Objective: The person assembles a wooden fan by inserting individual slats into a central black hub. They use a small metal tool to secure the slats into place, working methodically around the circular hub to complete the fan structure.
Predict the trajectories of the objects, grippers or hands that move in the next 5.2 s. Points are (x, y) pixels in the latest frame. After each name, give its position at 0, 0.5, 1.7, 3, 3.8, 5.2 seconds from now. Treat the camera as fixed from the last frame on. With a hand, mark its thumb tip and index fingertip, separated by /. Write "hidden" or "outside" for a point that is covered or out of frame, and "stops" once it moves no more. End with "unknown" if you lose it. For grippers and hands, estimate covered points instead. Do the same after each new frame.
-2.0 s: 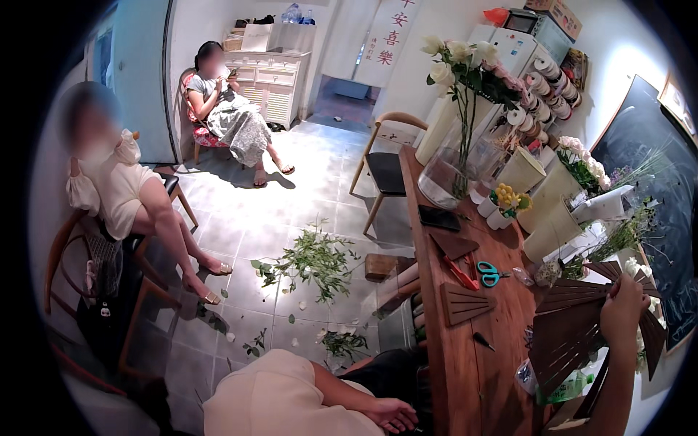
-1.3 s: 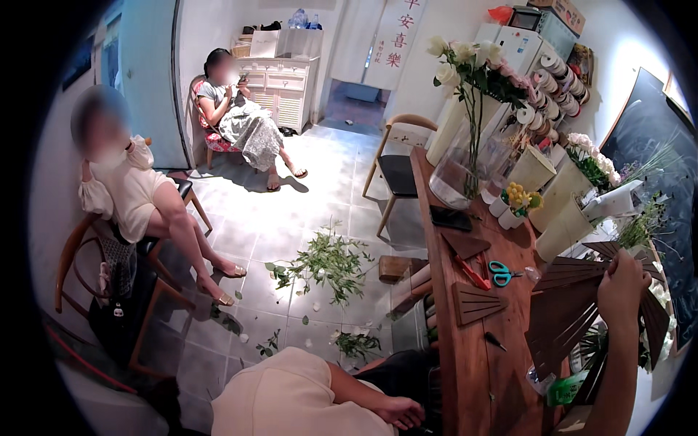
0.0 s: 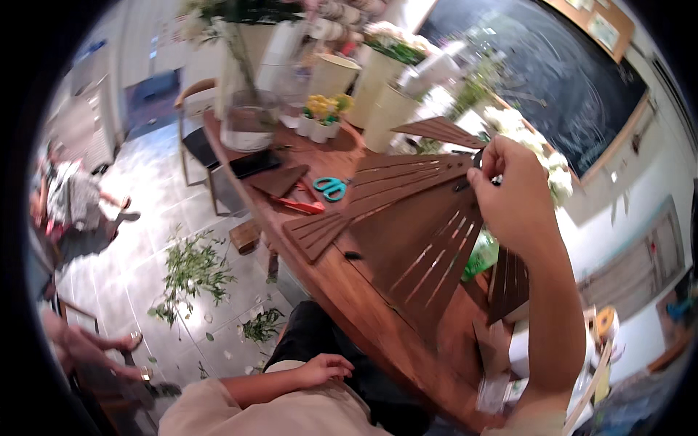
wooden fan assembly with black hub: (482, 163) (476, 329) (482, 333) (441, 347) (440, 328) (446, 314)
left hand: (344, 368)/(351, 368) (354, 369)/(371, 350) (390, 387)/(401, 358) (359, 332)/(382, 330) (362, 363)/(391, 362) (365, 362)/(395, 349)
right hand: (479, 174)/(492, 177) (474, 339)/(488, 345) (481, 340)/(495, 356) (416, 387)/(463, 364) (441, 369)/(448, 360) (541, 421)/(543, 393)

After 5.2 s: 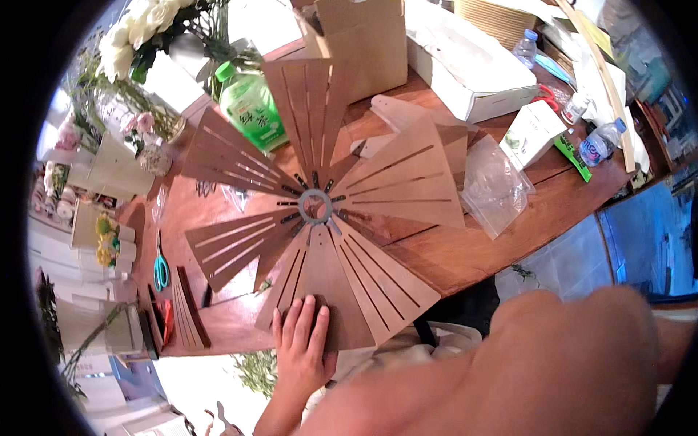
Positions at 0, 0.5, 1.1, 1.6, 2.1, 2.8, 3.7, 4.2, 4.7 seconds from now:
small clear bag of black screws: (234, 197) (234, 197) (234, 197) (234, 197) (247, 183) (254, 176) (259, 173) stops
left hand: (325, 347)/(324, 311) (342, 363)/(335, 330) (274, 346)/(248, 325) (188, 277)/(181, 264) (238, 191)/(237, 182) (249, 179)/(246, 170) (228, 187)/(225, 191) (246, 184)/(242, 177) (254, 179)/(257, 166)
right hand: outside outside outside (429, 328)/(431, 307) (487, 264)/(454, 262) (469, 253)/(447, 256) (474, 256)/(457, 252) (475, 249)/(456, 250) (475, 250)/(456, 252)

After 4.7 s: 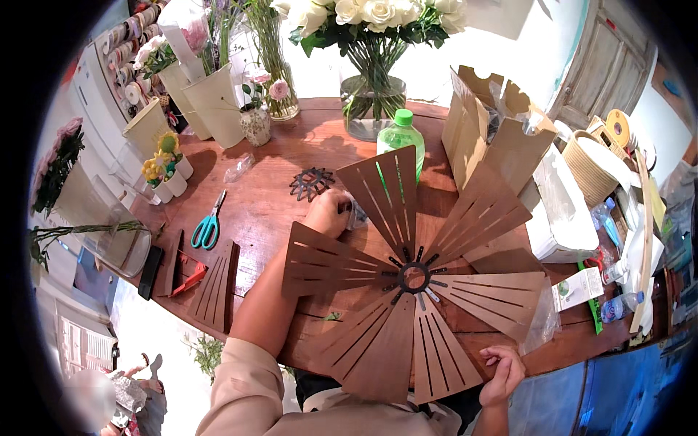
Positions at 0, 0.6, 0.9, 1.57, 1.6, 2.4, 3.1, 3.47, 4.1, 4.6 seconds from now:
left hand: (344, 213)/(351, 203) (358, 221)/(355, 208) (361, 211)/(357, 206) (336, 214)/(336, 212) (335, 214)/(336, 212) (324, 219)/(323, 216) (330, 217)/(326, 211) (316, 220)/(316, 215) (274, 249)/(275, 243) (304, 219)/(303, 218)
right hand: (508, 356)/(490, 352) (507, 355)/(490, 352) (506, 354)/(490, 352) (504, 357)/(490, 355) (504, 357)/(489, 354) (501, 354)/(488, 353) (502, 354)/(488, 352) (510, 352)/(491, 351) (519, 354)/(514, 351) (461, 363)/(466, 352)

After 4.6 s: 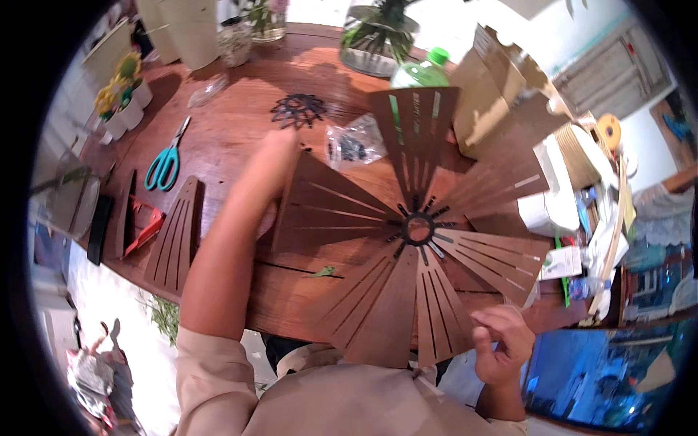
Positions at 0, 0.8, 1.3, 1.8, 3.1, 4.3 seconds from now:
wooden fan assembly with black hub: (419, 229) (408, 226) (397, 224) (389, 224) (370, 211) (392, 215)
left hand: (287, 150)/(285, 149) (359, 270)/(360, 267) (376, 260)/(378, 255) (395, 261)/(399, 255) (374, 282)/(380, 250) (404, 304)/(412, 269)
right hand: (475, 329)/(480, 317) (387, 371)/(382, 342) (383, 365)/(378, 339) (387, 366)/(381, 342) (407, 245)/(401, 235) (449, 263)/(450, 244)

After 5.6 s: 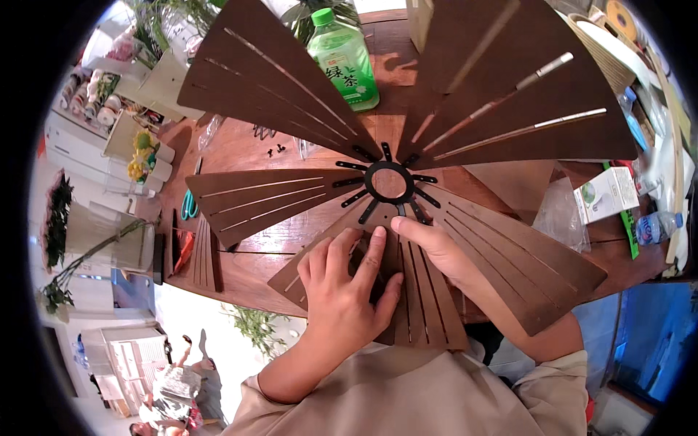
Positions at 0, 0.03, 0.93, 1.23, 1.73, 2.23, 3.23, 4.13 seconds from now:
small black-handled screwdriver: (235, 240) (235, 240) (235, 240) (250, 237) (285, 232) (339, 223) (345, 221) (350, 233)
left hand: (387, 280)/(382, 233) (388, 279)/(383, 233) (381, 278)/(373, 230) (245, 240)/(242, 246) (201, 245)/(199, 244) (347, 226)/(343, 220) (352, 218)/(350, 214) (355, 233)/(356, 228)
right hand: (396, 220)/(381, 201) (396, 219)/(382, 203) (392, 221)/(382, 204) (395, 219)/(389, 204) (397, 218)/(391, 202) (388, 218)/(385, 202) (390, 220)/(382, 202) (381, 221)/(376, 215)

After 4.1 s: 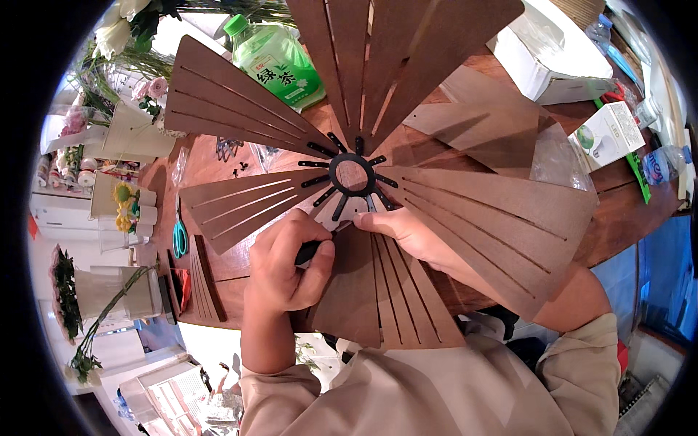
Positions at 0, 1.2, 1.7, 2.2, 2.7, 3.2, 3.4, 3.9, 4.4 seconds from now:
small black-handled screwdriver: (318, 243) (351, 226) (358, 231) (340, 231) (343, 225) (342, 224) (366, 230) (348, 257) (343, 278)
small black screw: (351, 222) (360, 225) (362, 230) (359, 230) (362, 225) (363, 224) (363, 229) (357, 239) (356, 241)
left hand: (324, 243)/(321, 238) (332, 245)/(336, 232) (331, 245)/(344, 236) (332, 245)/(325, 234) (338, 231)/(326, 219) (335, 228)/(331, 217) (335, 242)/(346, 235) (339, 281)/(340, 273) (351, 293)/(326, 275)
right hand: (356, 218)/(353, 211) (361, 207)/(366, 198) (361, 209)/(362, 200) (366, 207)/(365, 200) (361, 203)/(360, 194) (360, 201)/(356, 195) (364, 205)/(363, 200) (362, 213)/(360, 209) (363, 214)/(358, 201)

